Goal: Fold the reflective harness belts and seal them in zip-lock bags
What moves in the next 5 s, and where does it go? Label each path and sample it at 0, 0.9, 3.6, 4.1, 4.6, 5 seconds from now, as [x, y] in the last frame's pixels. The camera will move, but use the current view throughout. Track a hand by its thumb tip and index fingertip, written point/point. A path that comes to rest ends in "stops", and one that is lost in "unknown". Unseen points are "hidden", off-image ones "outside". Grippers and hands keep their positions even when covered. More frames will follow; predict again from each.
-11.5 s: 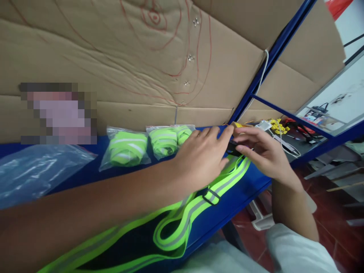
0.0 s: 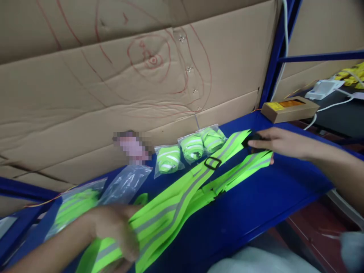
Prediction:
neon green reflective harness belt: [173, 201] [202, 208] [181, 221] [189, 190] [190, 195] [184, 200]
left hand: [179, 233]/[191, 239] [200, 215]/[195, 193] [245, 241]/[246, 200] [242, 185]/[238, 165] [238, 192]/[234, 173] [231, 207]/[235, 186]
right hand: [246, 143]/[257, 151] [255, 152]/[264, 159] [262, 148]/[269, 154] [260, 146]/[267, 146] [248, 155]/[245, 148] [244, 159]/[246, 146]

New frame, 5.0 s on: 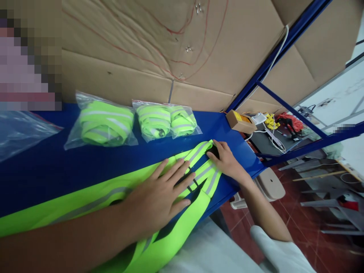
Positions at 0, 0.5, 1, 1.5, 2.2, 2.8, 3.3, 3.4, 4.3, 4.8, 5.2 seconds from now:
neon green reflective harness belt: [122, 190] [138, 186] [139, 187] [126, 171] [113, 159] [157, 197] [109, 195] [100, 192] [143, 159] [154, 190] [159, 189]
left hand: [190, 198]/[197, 177] [217, 195]/[213, 165] [211, 200]/[210, 169] [192, 186]/[193, 159] [172, 164]/[171, 163] [162, 163]/[168, 156] [158, 185]/[180, 172] [148, 182]/[175, 171] [208, 165]/[211, 146] [204, 156]/[210, 153] [199, 147]/[206, 143]
right hand: [208, 152]/[211, 141] [214, 151]/[215, 141] [217, 150]/[215, 143] [219, 146]/[219, 140] [221, 147]/[220, 140] [220, 147]/[219, 140] [220, 148]/[219, 141] [220, 148]/[219, 142] [221, 146]/[221, 139] stops

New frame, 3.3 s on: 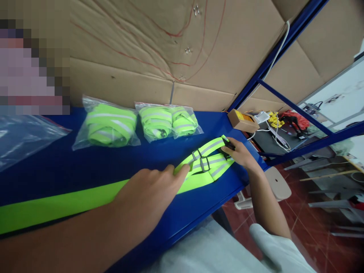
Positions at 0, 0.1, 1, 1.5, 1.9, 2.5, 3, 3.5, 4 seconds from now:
neon green reflective harness belt: [114, 193] [105, 190] [145, 159] [151, 189] [153, 188] [138, 191] [128, 162] [128, 158] [132, 164]
left hand: [160, 183]/[181, 171] [150, 181]/[176, 170] [210, 164]/[212, 145] [205, 155]/[211, 152] [200, 147]/[207, 143] [207, 164]/[209, 146] [205, 168]/[204, 150] [203, 166]/[209, 152] [204, 178]/[202, 158]

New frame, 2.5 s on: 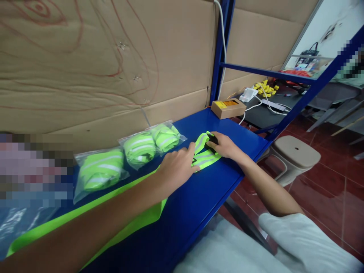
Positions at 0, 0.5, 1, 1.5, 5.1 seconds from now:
neon green reflective harness belt: [149, 215] [132, 192] [131, 189] [137, 193] [151, 228]
left hand: [197, 168]/[193, 150] [195, 173]/[190, 156] [192, 172]/[195, 155] [196, 183]/[192, 164] outside
right hand: [207, 143]/[207, 136] [207, 144]/[206, 138] [207, 143]/[206, 138] [206, 143]/[200, 134] unknown

